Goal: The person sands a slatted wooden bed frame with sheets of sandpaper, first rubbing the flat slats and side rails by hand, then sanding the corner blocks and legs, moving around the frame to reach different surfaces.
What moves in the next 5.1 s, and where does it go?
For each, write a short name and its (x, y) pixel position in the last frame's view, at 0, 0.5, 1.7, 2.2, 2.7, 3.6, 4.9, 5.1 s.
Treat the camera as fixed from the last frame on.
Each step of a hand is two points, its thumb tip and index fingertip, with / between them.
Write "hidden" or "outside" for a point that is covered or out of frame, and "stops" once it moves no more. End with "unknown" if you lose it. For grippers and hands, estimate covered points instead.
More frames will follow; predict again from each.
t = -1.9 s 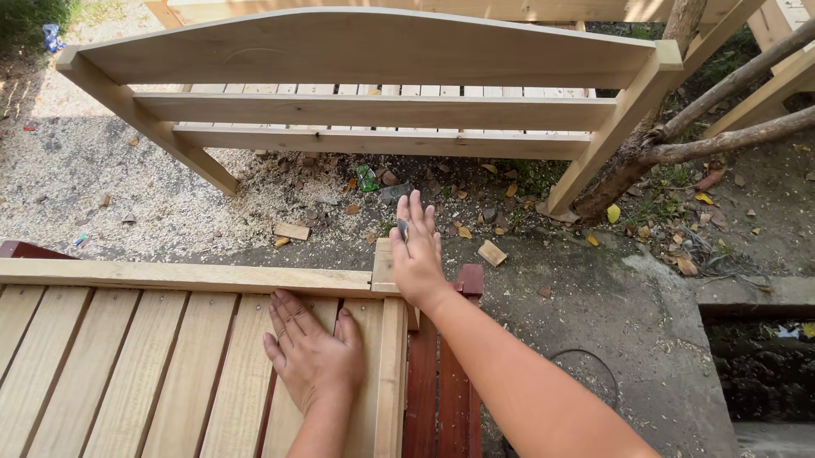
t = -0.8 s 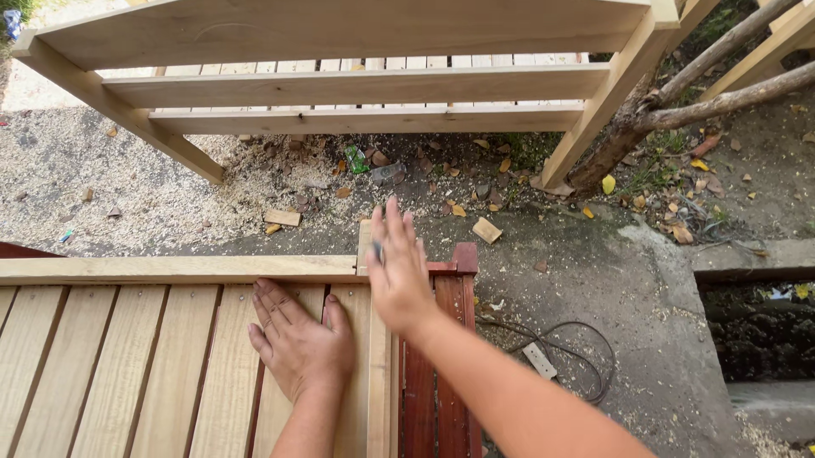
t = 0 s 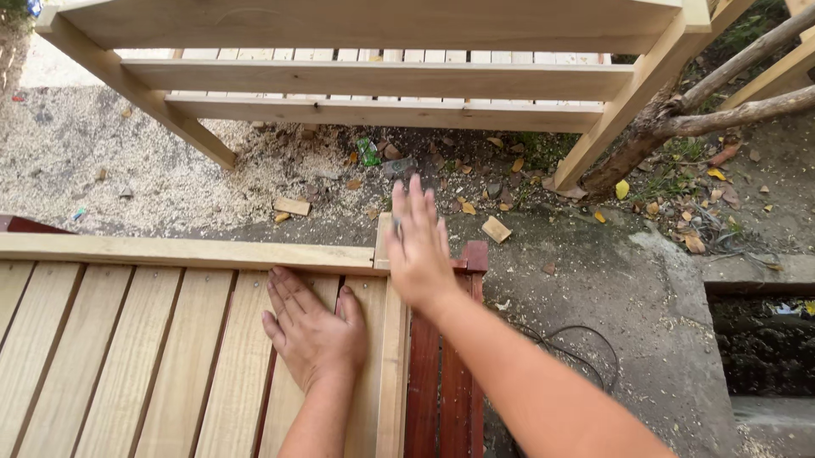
folded black and tan sandpaper sheet: (399, 226) (408, 199) (403, 201) (414, 196) (404, 227) (438, 222) (370, 214) (399, 220)
left hand: (344, 288)/(275, 270) (344, 286)/(275, 268) (346, 286)/(276, 265) (348, 285)/(278, 265) (349, 285)/(279, 265) (346, 288)/(275, 268) (343, 290)/(284, 278) (376, 299)/(324, 287)
right hand: (389, 223)/(400, 180) (396, 213)/(411, 171) (392, 218)/(398, 178) (402, 208)/(413, 167) (395, 227)/(409, 183) (376, 234)/(372, 202) (373, 218)/(350, 215) (395, 227)/(360, 214)

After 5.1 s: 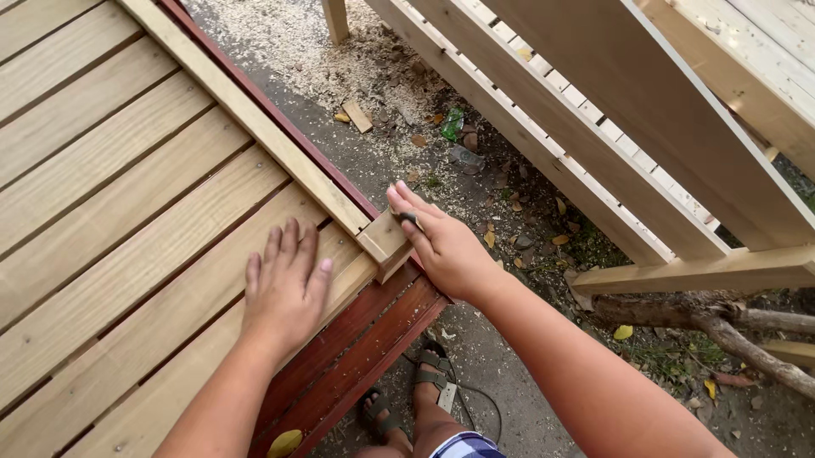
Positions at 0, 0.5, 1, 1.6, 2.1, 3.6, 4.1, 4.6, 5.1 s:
folded black and tan sandpaper sheet: (409, 219) (442, 224) (433, 216) (411, 202) (374, 200) (410, 183) (420, 184) (415, 183) (412, 185)
left hand: (338, 262)/(308, 216) (364, 289)/(335, 221) (374, 281)/(339, 219) (384, 267)/(302, 198) (380, 275)/(304, 203) (379, 275)/(309, 207) stops
right hand: (400, 223)/(383, 187) (436, 228)/(427, 199) (428, 220)/(420, 191) (401, 203)/(387, 167) (377, 212)/(350, 179) (364, 220)/(356, 202) (361, 219)/(359, 205) (367, 223)/(352, 195) (355, 218)/(360, 208)

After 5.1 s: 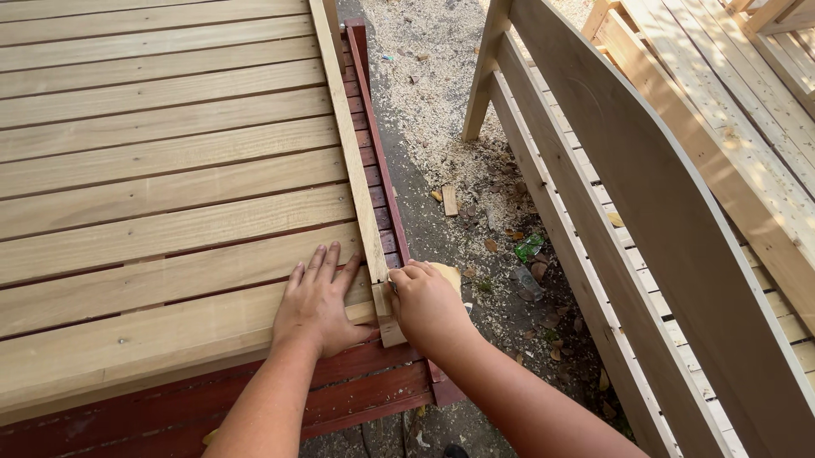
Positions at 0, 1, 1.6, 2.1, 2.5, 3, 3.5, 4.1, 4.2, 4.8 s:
folded black and tan sandpaper sheet: (444, 279) hidden (425, 283) (418, 272) (407, 273) (429, 276) (450, 307) (418, 301) (423, 313) (415, 288)
right hand: (384, 279)/(393, 274) (395, 283)/(393, 258) (416, 278)/(419, 243) (416, 282)/(407, 250) (404, 283)/(393, 256) (390, 315)/(384, 272) (392, 330)/(390, 278) (418, 267)/(426, 241) (420, 267)/(431, 240) (408, 253)/(411, 238)

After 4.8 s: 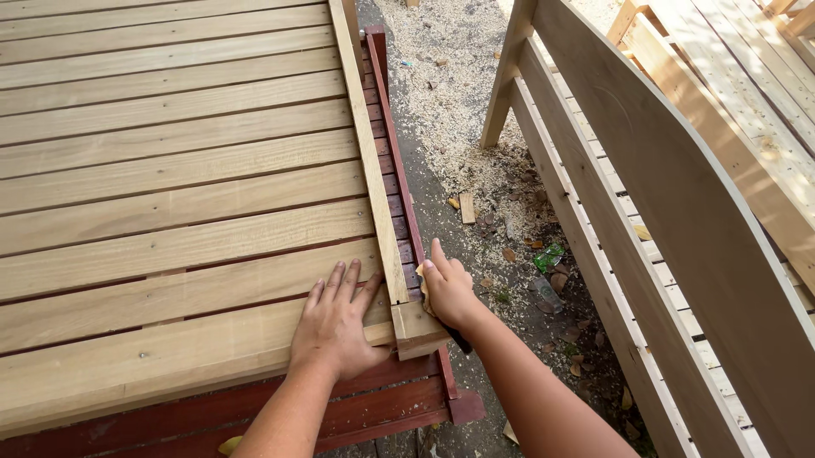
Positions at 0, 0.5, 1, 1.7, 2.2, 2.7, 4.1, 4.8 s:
folded black and tan sandpaper sheet: (433, 303) (432, 314) (419, 324) (431, 305) (423, 263) (424, 268) (429, 301) (416, 296)
left hand: (386, 356)/(374, 271) (391, 352)/(373, 274) (400, 346)/(372, 272) (392, 353)/(371, 273) (389, 353)/(372, 273) stops
right hand: (426, 267)/(429, 251) (419, 303)/(448, 266) (399, 340)/(427, 284) (420, 296)/(432, 256) (418, 283)/(434, 246) (412, 282)/(427, 257) (417, 294)/(422, 259) (418, 312)/(412, 286)

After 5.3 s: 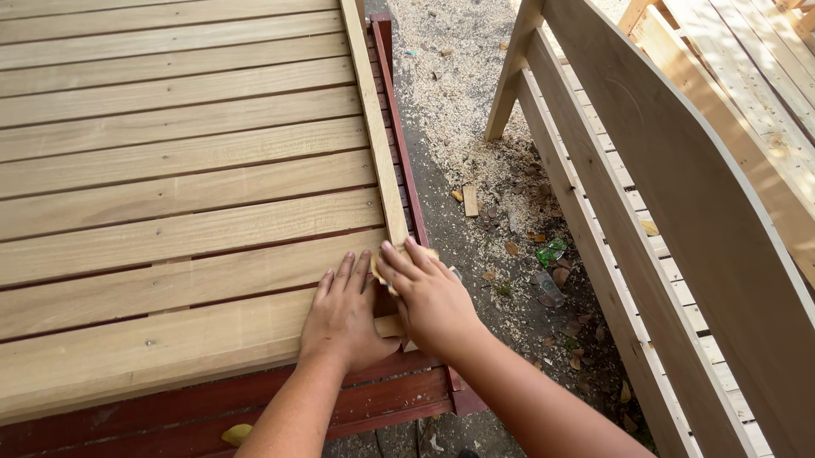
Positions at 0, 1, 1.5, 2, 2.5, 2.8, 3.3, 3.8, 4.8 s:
folded black and tan sandpaper sheet: (405, 266) (403, 252) (402, 311) (389, 293) (365, 298) (368, 287) (341, 335) (347, 280) (401, 275)
left hand: (401, 347)/(379, 270) (403, 270)/(389, 265) (445, 321)/(452, 275) (433, 308)/(434, 280) (415, 315)/(415, 285) (417, 311)/(415, 282) (401, 324)/(399, 292) (379, 289)/(374, 261) (455, 293)/(457, 280)
right hand: (393, 290)/(376, 252) (438, 222)/(424, 216) (409, 325)/(420, 274) (400, 328)/(416, 291) (399, 341)/(417, 298) (398, 329)/(416, 296) (401, 340)/(420, 294) (400, 341)/(420, 295) (471, 353)/(475, 319)

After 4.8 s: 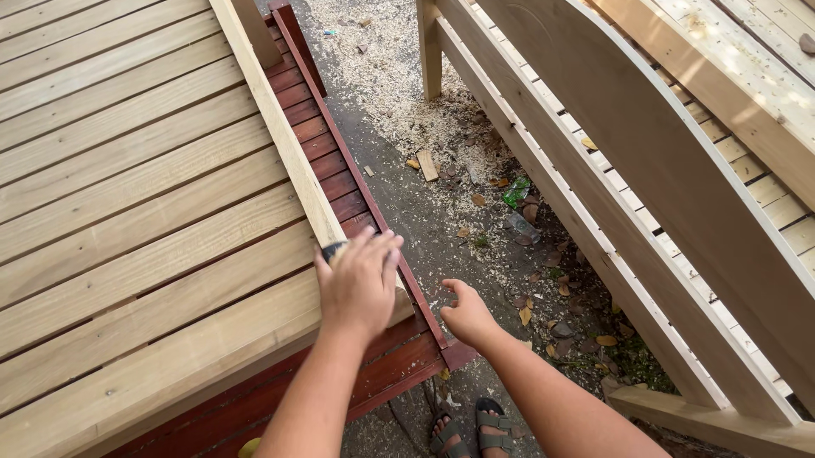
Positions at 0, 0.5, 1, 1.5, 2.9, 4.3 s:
folded black and tan sandpaper sheet: (341, 256) (351, 259) (353, 261) (375, 263) (297, 288) (290, 280)
left hand: (396, 258)/(400, 245) (403, 264)/(400, 244) (408, 262)/(398, 234) (405, 271)/(405, 251) (340, 262)/(325, 244) (344, 269)/(325, 250)
right hand: (441, 309)/(440, 277) (446, 260)/(429, 265) (416, 211)/(385, 245) (407, 194)/(376, 246) (359, 229)/(358, 207) (363, 234)/(365, 208)

